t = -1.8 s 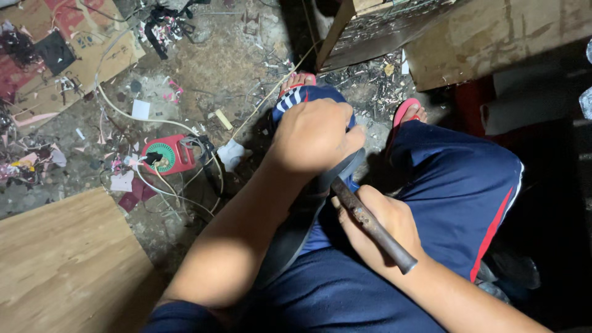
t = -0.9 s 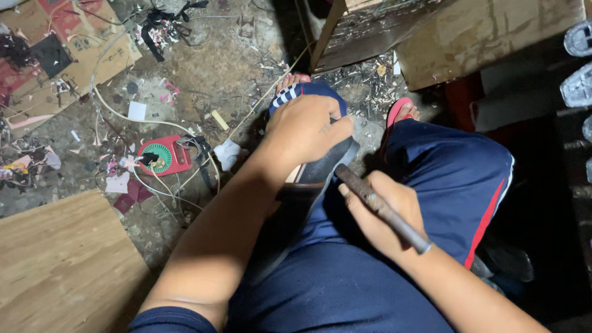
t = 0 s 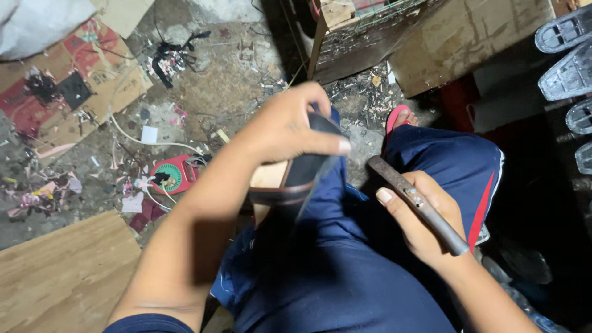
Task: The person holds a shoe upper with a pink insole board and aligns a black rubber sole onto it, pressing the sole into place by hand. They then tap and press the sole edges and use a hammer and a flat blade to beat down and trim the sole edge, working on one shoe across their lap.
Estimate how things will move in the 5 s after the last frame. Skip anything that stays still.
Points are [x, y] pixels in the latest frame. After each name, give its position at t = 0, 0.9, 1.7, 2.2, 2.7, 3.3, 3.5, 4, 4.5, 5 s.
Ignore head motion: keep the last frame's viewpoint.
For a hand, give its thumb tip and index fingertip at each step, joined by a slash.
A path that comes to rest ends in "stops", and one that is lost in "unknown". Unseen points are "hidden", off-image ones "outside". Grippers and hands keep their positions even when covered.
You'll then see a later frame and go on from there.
cobbler's hammer with wooden handle: [416, 203] [369, 188] [362, 187] [374, 190] [380, 178] [397, 145] [424, 216] [435, 254] hidden hidden
black strap shoe with ribbed sole: [291, 190] [327, 192] [322, 186] [324, 185] [326, 181] [326, 183] [328, 190] [343, 194] [478, 191] [471, 190]
left hand: [343, 148]/[323, 120] [333, 114]/[332, 114] [324, 108]/[325, 114] [326, 108]/[326, 115] [323, 104]/[325, 113] [327, 117]/[329, 114] [333, 134]/[334, 110] [342, 135]/[333, 101] [420, 251]/[417, 201] [389, 261]/[398, 218]
right hand: [383, 196]/[390, 195] [340, 179]/[357, 176] [333, 173]/[359, 174] [345, 185]/[360, 178] [350, 170]/[376, 176] [388, 156]/[405, 143] [409, 229]/[429, 218] [419, 270]/[423, 238] [488, 252]/[444, 202] [456, 259]/[438, 214]

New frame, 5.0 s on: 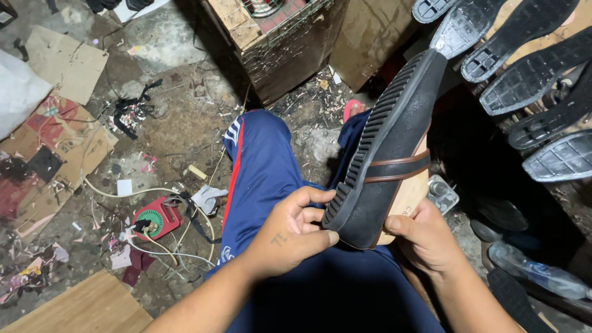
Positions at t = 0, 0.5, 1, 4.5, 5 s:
black strap shoe with ribbed sole: [388, 155] [319, 120] [349, 134] hidden hidden
left hand: [334, 239]/[337, 197] [343, 176]/[328, 119] [377, 203]/[347, 141] [269, 112]/[277, 103] [271, 110]/[280, 98]
right hand: [391, 220]/[376, 186] [342, 247]/[378, 167] [340, 240]/[372, 168] outside outside

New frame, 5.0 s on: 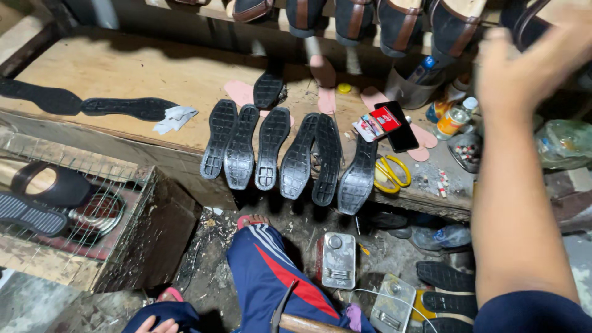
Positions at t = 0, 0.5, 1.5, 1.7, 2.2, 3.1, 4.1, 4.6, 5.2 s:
black strap shoe with pink insole board: [252, 8] [252, 8] [252, 8] [252, 8] [252, 8] hidden outside [260, 79] outside
black shoe with brown strap: [455, 28] [512, 20] hidden hidden hidden hidden hidden hidden hidden
black shoe with brown strap: [398, 26] [398, 26] [458, 9] [468, 18] [468, 18] hidden hidden hidden hidden
black shoe with brown strap: [353, 20] [353, 20] [353, 20] [353, 20] [394, 4] [407, 13] [407, 13] hidden hidden
left hand: [152, 310]/[158, 291] [147, 316]/[155, 295] [155, 326]/[160, 308] [161, 324]/[164, 308] [164, 321]/[168, 308] [164, 321]/[169, 308] [164, 318]/[169, 305] [163, 316]/[167, 303] outside/[157, 325]
right hand: [495, 50]/[558, 18] [491, 51]/[544, 16] [444, 39]/[501, 0] [389, 27]/outside [389, 19]/outside outside outside [279, 114]/[290, 107] outside/[291, 304]

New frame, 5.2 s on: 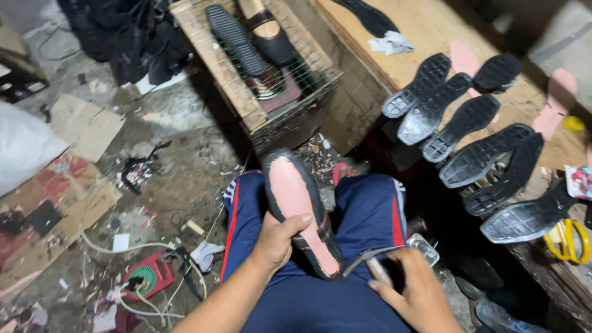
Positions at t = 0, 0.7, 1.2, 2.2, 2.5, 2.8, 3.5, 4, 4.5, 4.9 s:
cobbler's hammer with wooden handle: [379, 270] [505, 150] [502, 164] stops
black strap shoe with pink insole board: [301, 213] [273, 196] [254, 195] [243, 187] [246, 193] [245, 195] [274, 147] [285, 38] [259, 14] [260, 19]
black strap shoe on wooden last: [265, 26] [265, 26] [265, 26] [264, 8] [251, 86] [248, 101] [255, 103] stops
left hand: [306, 216]/[309, 194] [269, 191]/[276, 180] [242, 184]/[267, 177] [226, 180]/[255, 175] [226, 183]/[258, 176] [230, 184]/[256, 174] [245, 150]/[251, 127] [243, 177]/[234, 171] [246, 170]/[237, 169] [244, 170]/[238, 172]
right hand: [375, 289]/[390, 260] [496, 165]/[507, 167] [405, 125]/[415, 109] [284, 51]/[283, 35] [275, 127]/[276, 87] [276, 134]/[272, 91] [297, 186]/[274, 176] [297, 64]/[300, 46] [271, 38]/[273, 12] [274, 42]/[280, 18]

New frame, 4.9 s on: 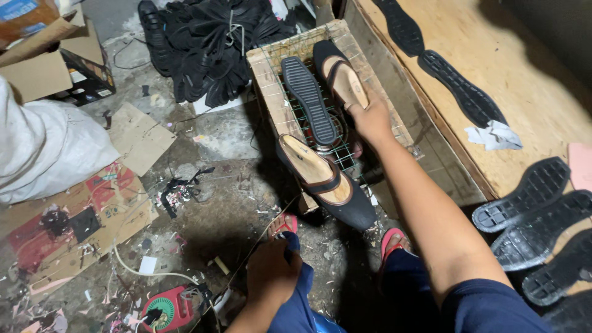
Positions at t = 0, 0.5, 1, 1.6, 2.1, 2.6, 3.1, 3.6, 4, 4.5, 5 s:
crumpled white cloth: [494, 136] [494, 136] [494, 136] [488, 131] [537, 124] [548, 134] stops
black grid-pattern rubber sole: [461, 89] [461, 89] [461, 89] [461, 89] [461, 89] [465, 89] [469, 89] [492, 104] [478, 196] [485, 85] [470, 101]
right hand: [350, 106]/[363, 81] [407, 208]/[401, 204] [429, 282]/[425, 274] [487, 137]/[507, 128] [528, 121]/[554, 117] [491, 123]/[516, 119] [491, 126]/[513, 123] [518, 132]/[542, 127] [552, 211]/[559, 197] [510, 111]/[538, 95] [502, 140]/[514, 136]

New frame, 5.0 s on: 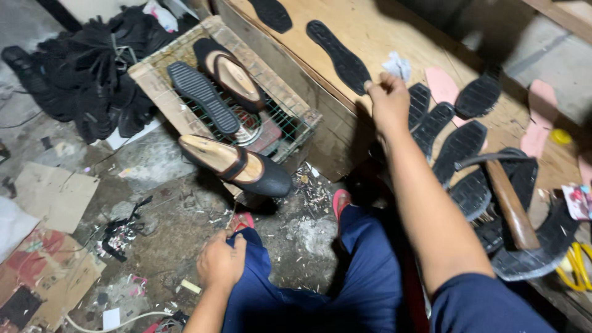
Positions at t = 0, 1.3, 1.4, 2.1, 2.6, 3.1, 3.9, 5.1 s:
black ribbed rubber sole: [204, 98] [204, 98] [204, 98] [204, 98] [204, 98] [204, 98] [204, 98] [272, 72]
black grid-pattern rubber sole: hidden hidden hidden hidden outside [482, 42] [322, 157] [93, 126]
left hand: [240, 236]/[229, 234] [239, 238]/[229, 236] [239, 239]/[229, 237] [242, 237]/[231, 234] [241, 238]/[230, 234] [242, 238]/[231, 235] [302, 144]/[307, 143] [44, 223]/[82, 179]
right hand: [367, 81]/[376, 75] [363, 181]/[355, 177] [378, 164]/[371, 164] outside outside [496, 54]/[529, 37] [351, 205]/[345, 187] [270, 36]/[273, 22]

